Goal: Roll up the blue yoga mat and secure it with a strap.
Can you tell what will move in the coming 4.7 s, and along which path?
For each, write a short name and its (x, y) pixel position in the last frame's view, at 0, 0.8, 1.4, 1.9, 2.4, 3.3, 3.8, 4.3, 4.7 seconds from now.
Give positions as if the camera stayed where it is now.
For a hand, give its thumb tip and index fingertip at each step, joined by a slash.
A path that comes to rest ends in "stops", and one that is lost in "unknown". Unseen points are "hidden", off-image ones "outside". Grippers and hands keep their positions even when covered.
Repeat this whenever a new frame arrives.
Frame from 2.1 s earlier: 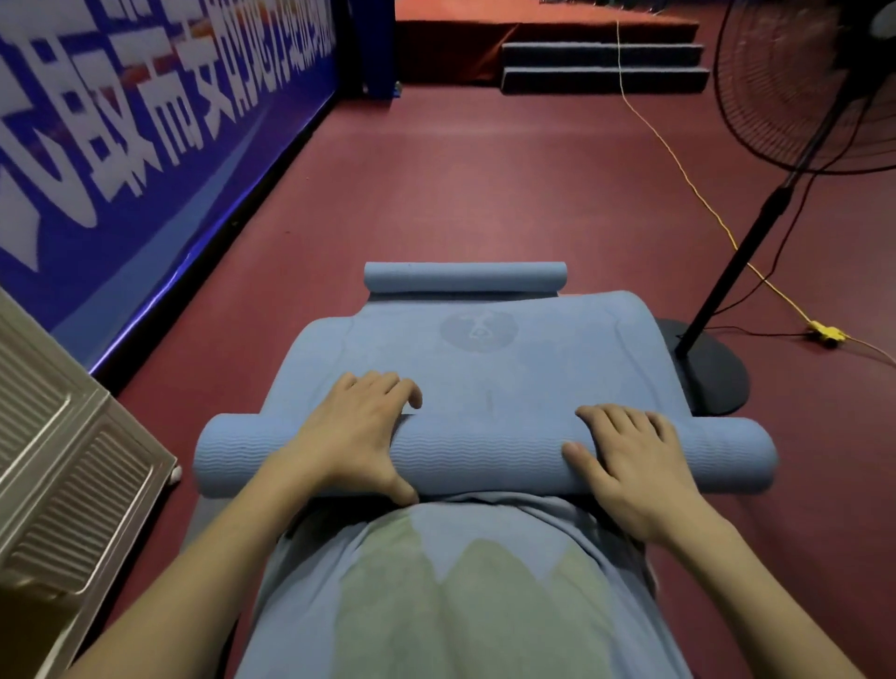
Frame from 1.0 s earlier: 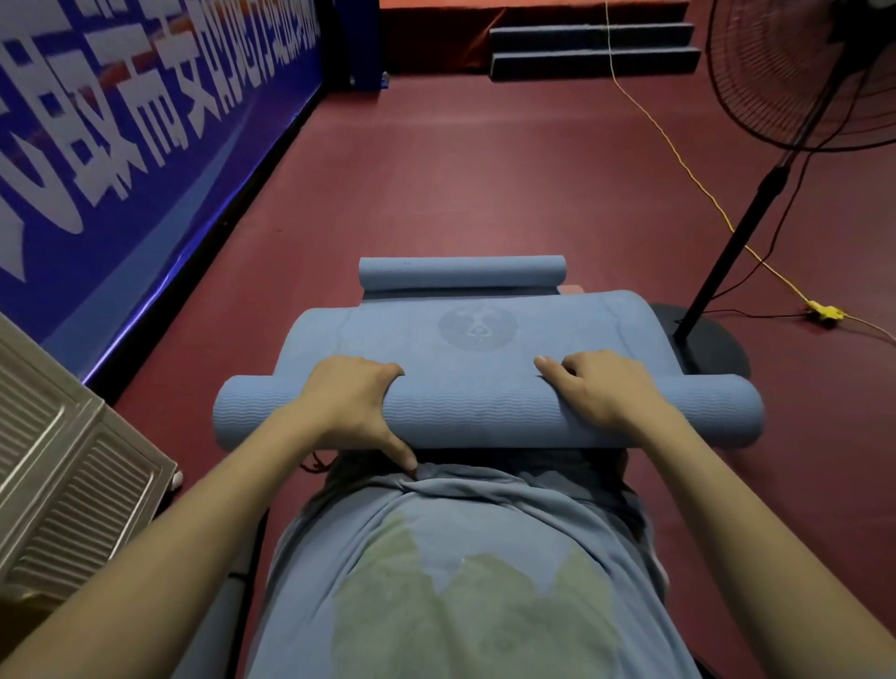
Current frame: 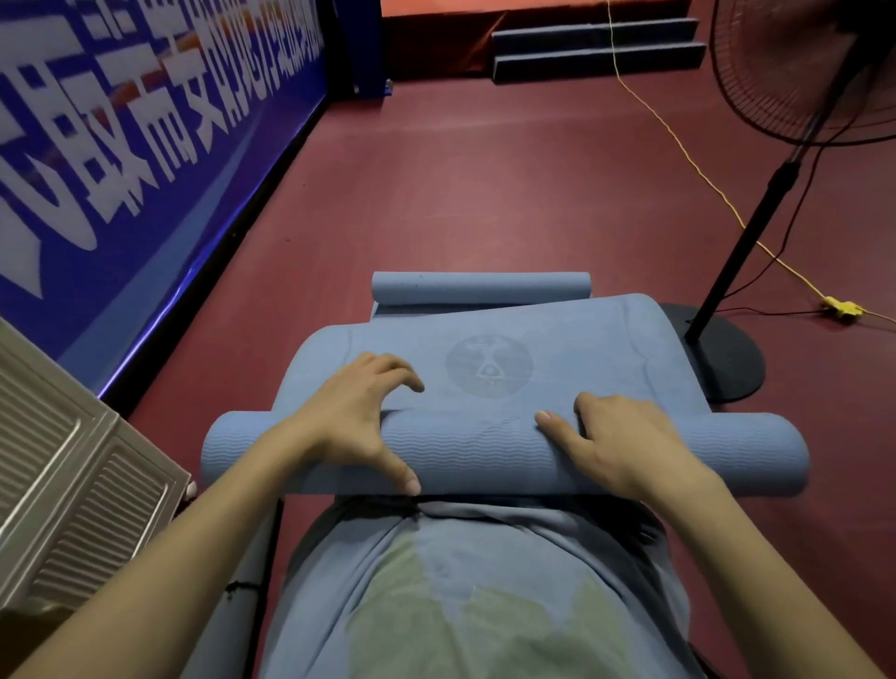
blue yoga mat with printed emblem: (497, 417) (494, 402) (496, 384) (489, 403) (486, 407) (477, 393) (480, 377) (480, 402) (486, 405)
left hand: (422, 491)/(426, 396) (432, 480)/(404, 388) (435, 458)/(426, 365) (407, 468)/(402, 416) (416, 475)/(436, 372) (423, 497)/(408, 378) (426, 435)/(419, 366) (414, 457)/(412, 414) (411, 466)/(427, 394)
right hand: (542, 411)/(591, 433) (533, 371)/(562, 396) (580, 341)/(602, 371) (589, 375)/(627, 416) (593, 385)/(605, 398) (582, 361)/(620, 374) (576, 341)/(603, 361) (580, 368)/(616, 400) (571, 402)/(586, 396)

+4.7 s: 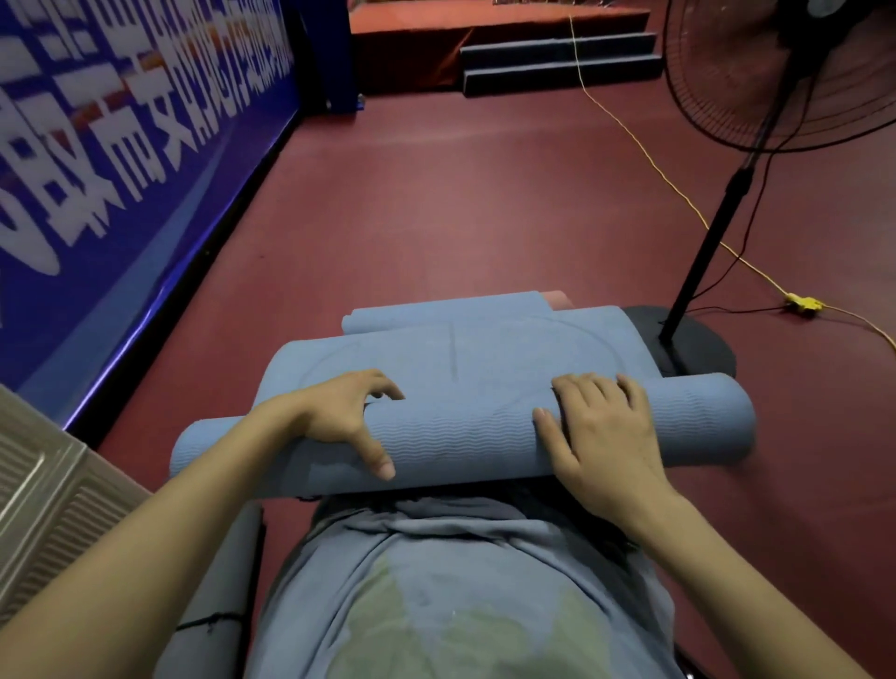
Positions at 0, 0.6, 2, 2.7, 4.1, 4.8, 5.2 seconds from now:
blue yoga mat with printed emblem: (462, 417) (464, 401) (467, 414) (461, 397) (465, 403) (462, 388) (462, 383)
left hand: (387, 484)/(404, 409) (405, 425)/(400, 385) (400, 480)/(415, 403) (420, 438)/(401, 385) (408, 456)/(421, 391) (422, 445)/(389, 395) (423, 456)/(401, 385)
right hand: (544, 410)/(560, 403) (528, 416)/(553, 382) (536, 404)/(556, 400) (518, 373)/(535, 374) (541, 372)/(553, 379) (529, 359)/(537, 369) (524, 339)/(543, 358)

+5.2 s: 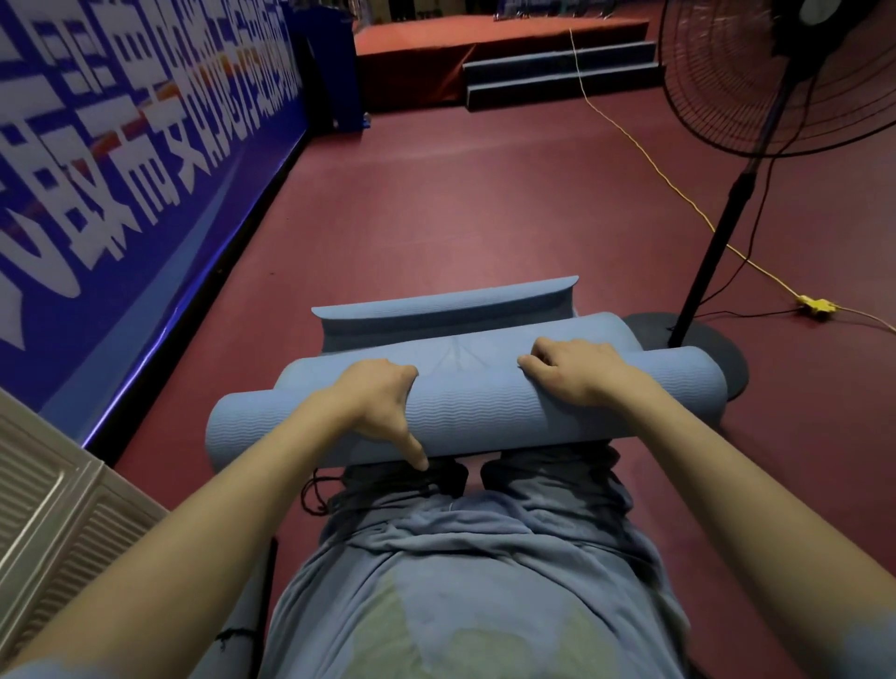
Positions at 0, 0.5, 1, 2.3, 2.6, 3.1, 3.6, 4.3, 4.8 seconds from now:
blue yoga mat with printed emblem: (466, 395) (470, 419) (463, 403) (465, 426) (466, 420) (467, 398) (467, 388) (471, 431) (465, 410)
left hand: (428, 468)/(406, 398) (425, 490)/(412, 444) (424, 448)/(435, 393) (415, 493)/(425, 440) (417, 483)/(442, 412) (417, 401)/(409, 375) (413, 458)/(395, 387) (417, 491)/(394, 424) (416, 460)/(430, 387)
right hand: (527, 350)/(546, 369) (533, 383)/(545, 394) (530, 383)/(531, 382) (513, 381)/(544, 407) (514, 372)/(551, 389) (528, 359)/(541, 373) (524, 347)/(545, 368) (518, 377)/(570, 408) (509, 356)/(545, 380)

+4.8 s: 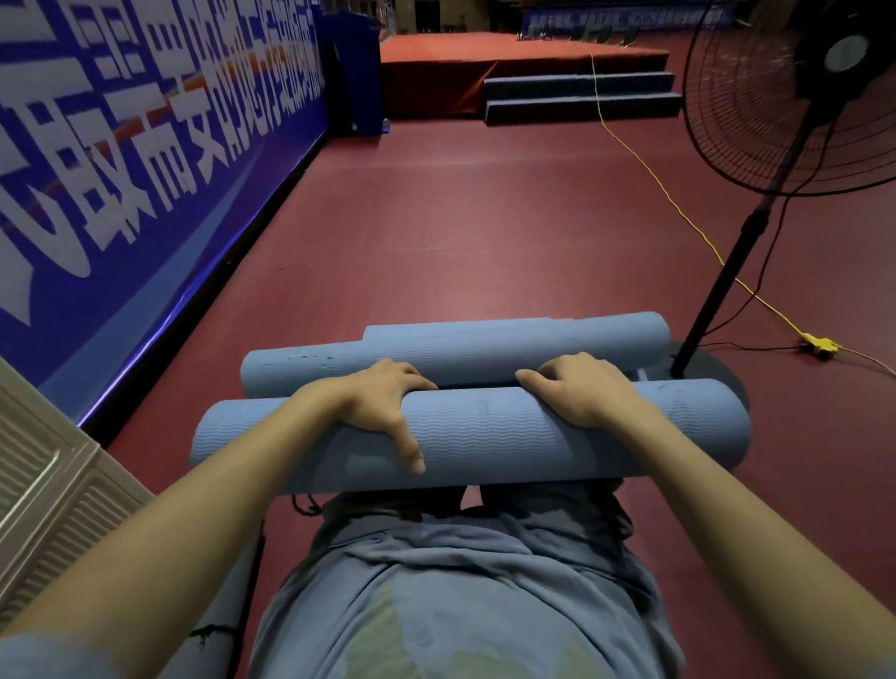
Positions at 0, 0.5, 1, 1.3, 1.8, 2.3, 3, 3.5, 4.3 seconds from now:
blue yoga mat with printed emblem: (472, 423) (472, 427) (469, 416) (472, 440) (472, 433) (467, 420) (474, 450) (477, 426) (475, 428)
left hand: (421, 469)/(438, 396) (426, 485)/(437, 409) (436, 479)/(433, 397) (431, 481)/(432, 436) (434, 421)/(430, 385) (418, 486)/(420, 396) (410, 489)/(434, 432) (428, 432)/(418, 383) (421, 467)/(425, 399)
right hand: (520, 372)/(553, 399) (531, 375)/(569, 407) (528, 358)/(560, 386) (524, 382)/(556, 407) (533, 371)/(549, 400) (529, 363)/(550, 394) (530, 382)/(543, 409) (540, 370)/(544, 391) (535, 365)/(552, 394)

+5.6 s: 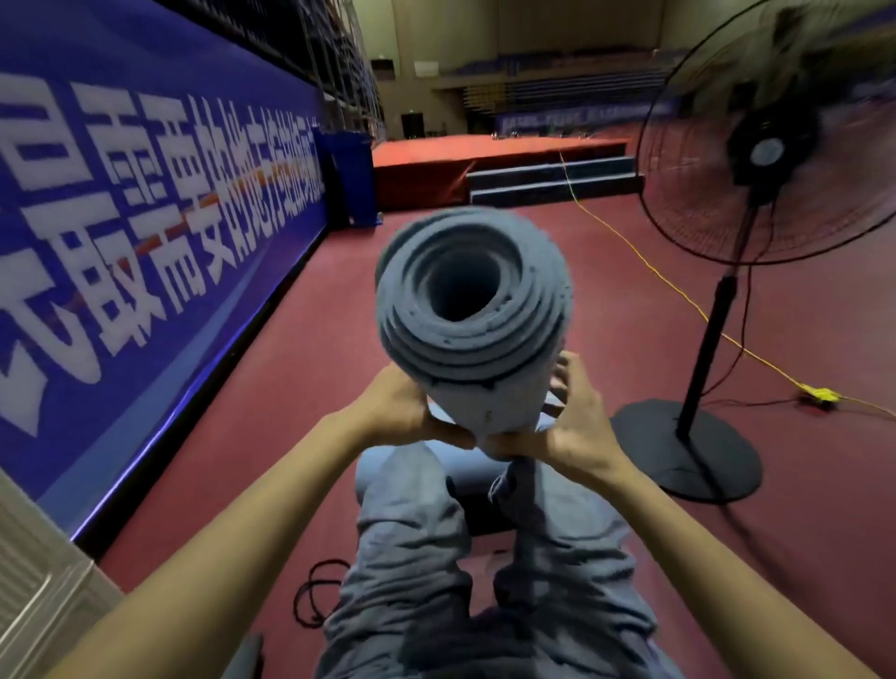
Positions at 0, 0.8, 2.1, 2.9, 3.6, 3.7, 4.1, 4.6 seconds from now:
blue yoga mat with printed emblem: (479, 336) (469, 465) hidden (465, 507) stops
black elastic loop strap: hidden hidden (354, 642) (379, 396) (460, 454) (460, 456) (462, 477) (449, 470)
left hand: (481, 443)/(479, 399) (461, 504)/(445, 445) (345, 640)/(314, 651) (374, 392)/(369, 396) (417, 488)/(390, 451) (423, 503)/(396, 456) (410, 516)/(389, 447) (420, 504)/(410, 436)
right hand: (493, 440)/(532, 360) (473, 482)/(474, 411) (402, 421)/(406, 429) (379, 388)/(392, 393) (506, 454)/(517, 436) (508, 441)/(528, 437) (535, 504)/(535, 463) (504, 491)/(501, 443)

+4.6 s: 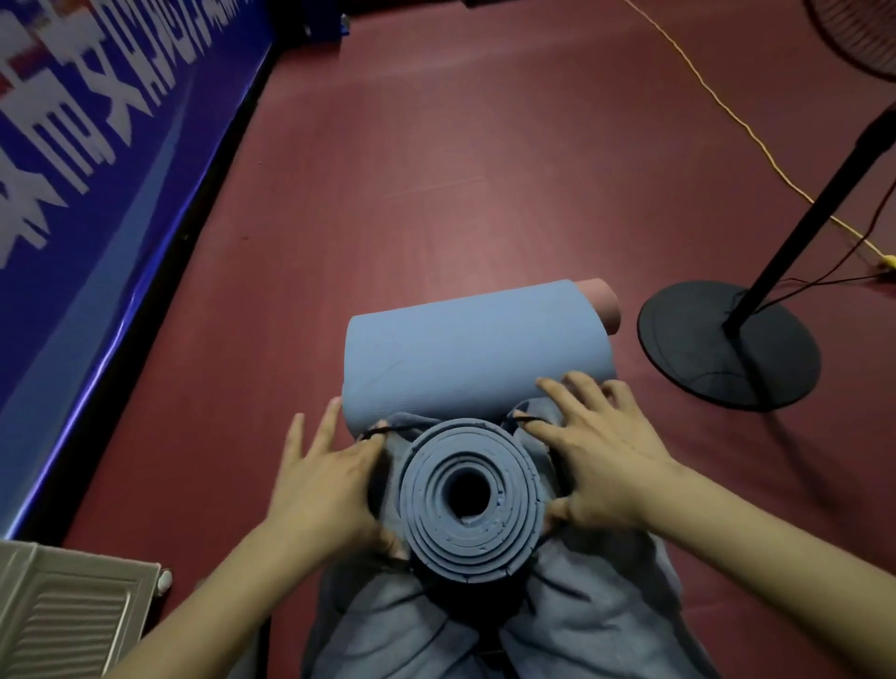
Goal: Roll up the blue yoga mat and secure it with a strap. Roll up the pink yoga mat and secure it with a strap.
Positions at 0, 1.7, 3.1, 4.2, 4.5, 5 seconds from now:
blue yoga mat with printed emblem: (470, 515) (424, 327) (101, 630) hidden hidden hidden
black elastic loop strap: (455, 483) (428, 403) hidden hidden hidden hidden
pink yoga mat: (603, 304) (603, 304) (603, 304) (603, 304) (485, 368) (480, 309)
left hand: (414, 546)/(394, 421) (435, 394)/(387, 347) (205, 546)/(191, 512) (444, 298)/(434, 293) (444, 397)/(434, 389) (479, 332)/(456, 326)
right hand: (542, 528)/(531, 427) (464, 397)/(450, 338) (429, 413)/(436, 380) (467, 249)/(458, 243) (495, 319)/(491, 322) (498, 324)/(502, 319)

